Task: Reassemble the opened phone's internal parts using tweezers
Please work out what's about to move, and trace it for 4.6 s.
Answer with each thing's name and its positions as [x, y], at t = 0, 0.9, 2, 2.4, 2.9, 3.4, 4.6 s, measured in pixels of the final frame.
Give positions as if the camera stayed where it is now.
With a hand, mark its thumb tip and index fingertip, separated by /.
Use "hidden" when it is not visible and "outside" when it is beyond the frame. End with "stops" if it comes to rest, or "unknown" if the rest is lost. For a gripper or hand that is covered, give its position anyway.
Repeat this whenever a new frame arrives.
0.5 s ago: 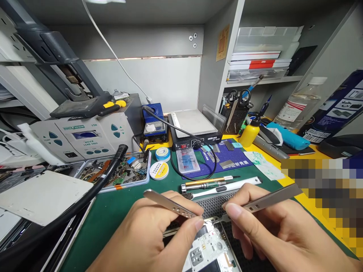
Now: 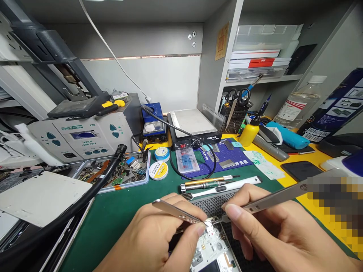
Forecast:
curved-tip metal tweezers: [273, 199] [281, 202] [271, 207] [281, 205] [275, 206] [274, 212] [277, 215]
left hand: [193, 221]/[210, 228] [196, 222]/[211, 233] [195, 223]/[210, 236] [196, 223]/[208, 235] [196, 223]/[207, 235] [200, 222]/[209, 228] [196, 224]/[207, 235]
right hand: [227, 203]/[229, 224] [230, 206]/[238, 237] [226, 204]/[232, 234] [227, 205]/[233, 234] [228, 207]/[235, 236] [227, 210]/[232, 237] [227, 210]/[230, 237]

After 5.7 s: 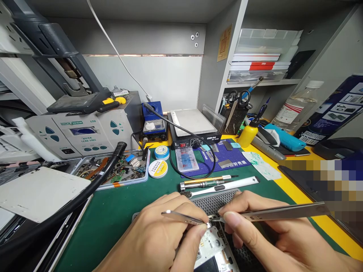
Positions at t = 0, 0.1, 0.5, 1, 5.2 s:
straight perforated metal tweezers: [185, 218] [186, 218] [186, 217] [172, 197] hidden
curved-tip metal tweezers: [273, 214] [273, 214] [274, 215] [287, 201] hidden
left hand: [196, 222]/[207, 233] [196, 222]/[207, 233] [196, 222]/[209, 232] [189, 212]/[201, 218] unknown
right hand: [226, 212]/[227, 235] [227, 213]/[228, 236] [228, 212]/[232, 239] [228, 206]/[233, 229] unknown

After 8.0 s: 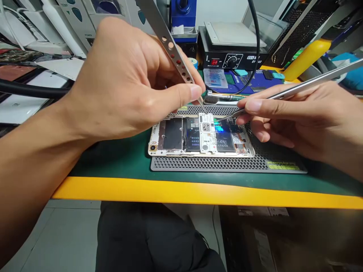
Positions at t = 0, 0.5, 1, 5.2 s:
straight perforated metal tweezers: [169, 45] [175, 51] [176, 52] hidden
curved-tip metal tweezers: [290, 92] [285, 94] [286, 91] [316, 74]
left hand: [199, 86]/[193, 88] [196, 89]/[189, 89] [199, 94]/[190, 97] unknown
right hand: [245, 103]/[243, 113] [238, 107]/[239, 115] [245, 104]/[244, 113] [269, 93]/[277, 100]

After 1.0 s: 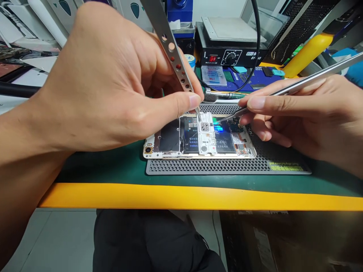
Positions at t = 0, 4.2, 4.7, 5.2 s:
straight perforated metal tweezers: [171, 47] hidden hidden [147, 52]
curved-tip metal tweezers: [290, 89] [321, 70] [320, 70] outside
right hand: [246, 104]/[245, 112] [270, 91]/[279, 98] [272, 90]/[281, 100] [288, 86]/[308, 103]

